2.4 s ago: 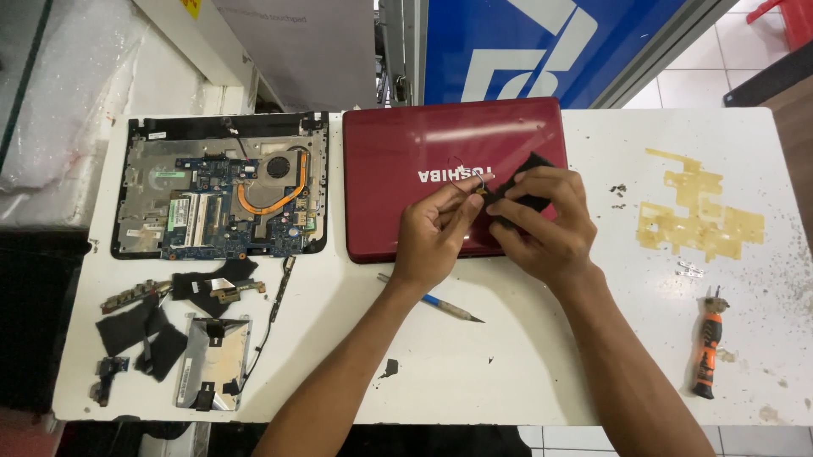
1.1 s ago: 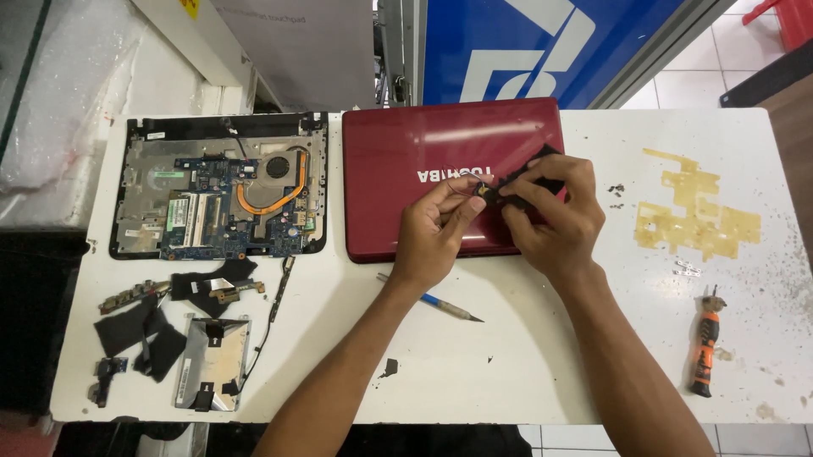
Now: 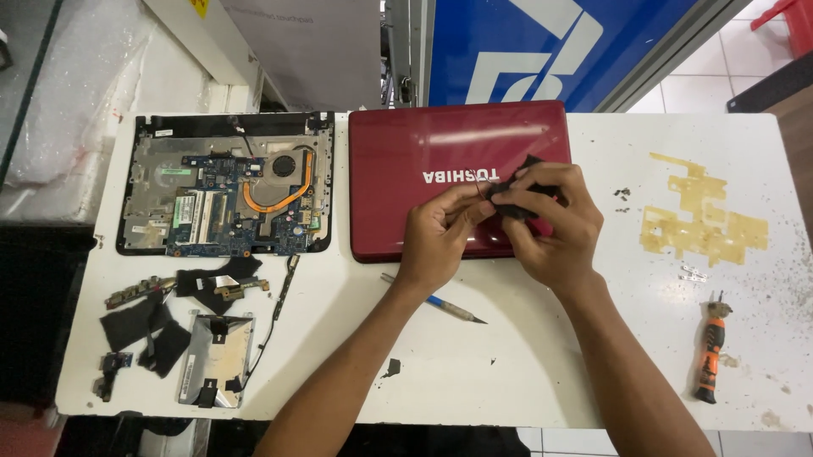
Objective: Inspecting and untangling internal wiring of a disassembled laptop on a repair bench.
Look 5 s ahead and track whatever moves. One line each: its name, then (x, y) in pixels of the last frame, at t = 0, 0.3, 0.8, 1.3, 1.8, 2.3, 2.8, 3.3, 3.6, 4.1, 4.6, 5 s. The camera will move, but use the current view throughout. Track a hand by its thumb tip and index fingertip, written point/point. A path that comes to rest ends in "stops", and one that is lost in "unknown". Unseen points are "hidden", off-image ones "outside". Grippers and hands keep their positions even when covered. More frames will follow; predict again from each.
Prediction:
black flexible sheet piece: (528, 187) (535, 183) (539, 180) (531, 183) (527, 196) (535, 181) (544, 187) (545, 188) (546, 189) (539, 188) (531, 192) (552, 190)
left hand: (489, 203)/(494, 186) (486, 197)/(489, 176) (489, 201)/(493, 179) (483, 197)/(480, 178) (492, 200)/(494, 181) (486, 201)/(487, 180) (482, 199)/(481, 185) (484, 199)/(479, 195) (484, 197)/(484, 195) (482, 198)/(485, 196) (481, 199)/(482, 200) (486, 202)/(489, 199)
right hand: (517, 203)/(499, 200) (533, 195)/(513, 190) (526, 188)/(511, 186) (514, 193)/(507, 184) (500, 193)/(498, 189) (520, 179)/(518, 162) (536, 193)/(518, 189) (531, 203)/(513, 205) (538, 209)/(515, 210) (531, 206)/(508, 212) (519, 209)/(497, 214) (540, 213)/(516, 215)

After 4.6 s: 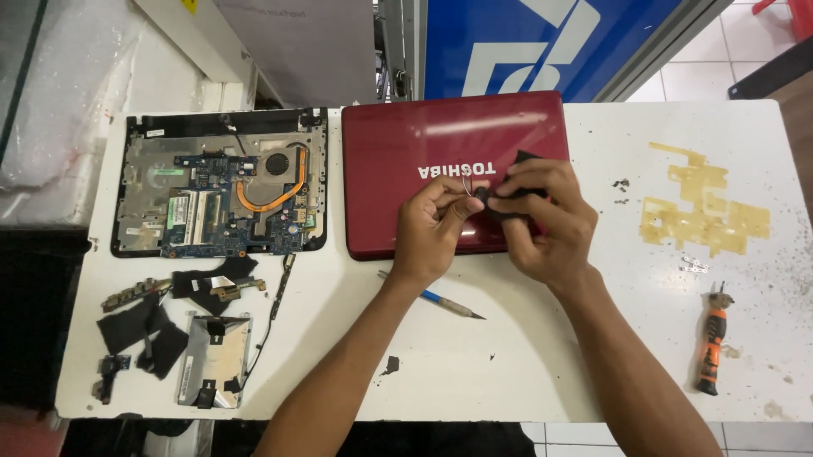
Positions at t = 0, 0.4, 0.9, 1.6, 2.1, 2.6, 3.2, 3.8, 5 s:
black flexible sheet piece: (526, 185) (547, 183) (537, 185) (520, 183) (535, 181) (543, 183) (539, 182) (526, 183) (519, 189)
right hand: (515, 203)/(492, 209) (536, 207)/(511, 210) (527, 208)/(509, 217) (515, 198)/(490, 195) (530, 203)/(504, 201) (529, 207)/(507, 213) (529, 204)/(501, 207) (520, 199)/(496, 199) (517, 210)/(492, 216)

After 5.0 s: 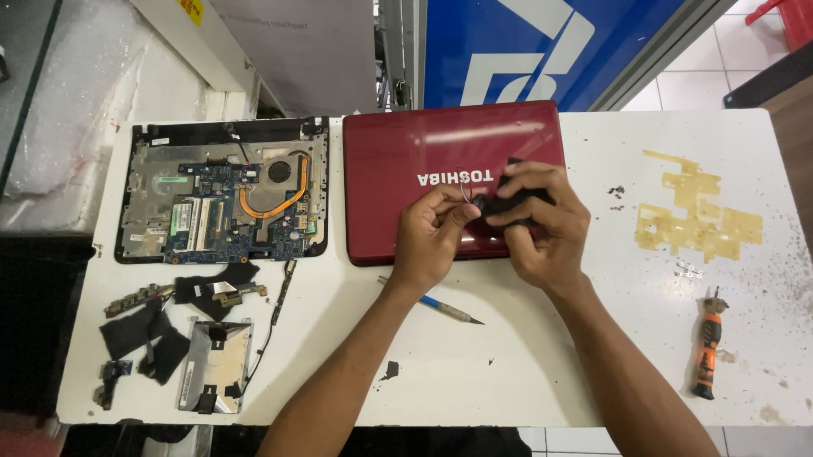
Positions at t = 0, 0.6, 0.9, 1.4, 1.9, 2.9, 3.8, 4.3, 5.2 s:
right hand: (515, 216)/(490, 222) (525, 216)/(498, 219) (522, 211)/(494, 202) (521, 210)/(494, 202) (523, 221)/(501, 219) (503, 215)/(490, 213) stops

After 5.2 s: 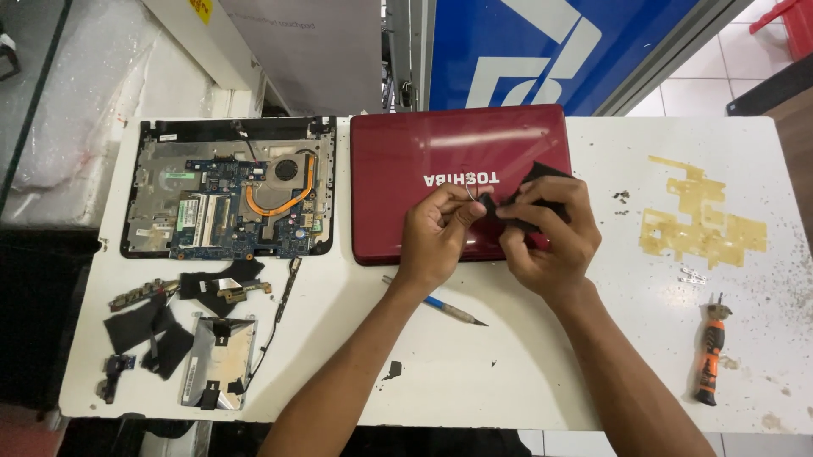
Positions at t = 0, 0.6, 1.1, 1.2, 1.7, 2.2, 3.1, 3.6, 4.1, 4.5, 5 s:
right hand: (521, 220)/(502, 216) (522, 217)/(503, 213) (515, 216)/(497, 213) (522, 220)/(503, 217) (513, 211)/(493, 205) (515, 211)/(499, 209) (519, 219)/(502, 219) (517, 206)/(497, 200) (518, 218)/(502, 218) (520, 209)/(502, 204) (520, 217)/(501, 217)

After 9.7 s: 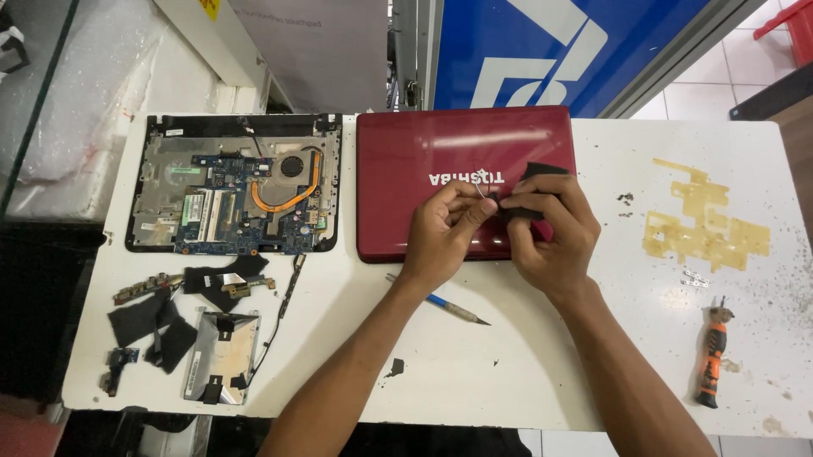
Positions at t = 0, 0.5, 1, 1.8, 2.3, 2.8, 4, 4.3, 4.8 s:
small black component with thin wires: (494, 199) (495, 201) (493, 200) (491, 200) (497, 203) (497, 204) (498, 197) (497, 187) (522, 178)
black flexible sheet piece: (536, 190) (537, 190) (533, 186) (536, 186) (547, 192) (542, 186) (554, 182) (536, 189) (562, 183)
left hand: (492, 200)/(489, 195) (491, 203)/(488, 199) (491, 200)/(492, 193) (488, 203)/(490, 194) (485, 194)/(481, 193) (489, 194)/(482, 200) (489, 193)/(482, 192) (484, 192)/(486, 192) (477, 184)/(483, 188)
right hand: (528, 211)/(506, 208) (527, 211)/(511, 210) (523, 206)/(504, 201) (529, 210)/(507, 204) (539, 219)/(520, 219) (534, 210)/(514, 206) (547, 195)/(531, 188) (513, 189)/(516, 178) (537, 180)/(542, 173)

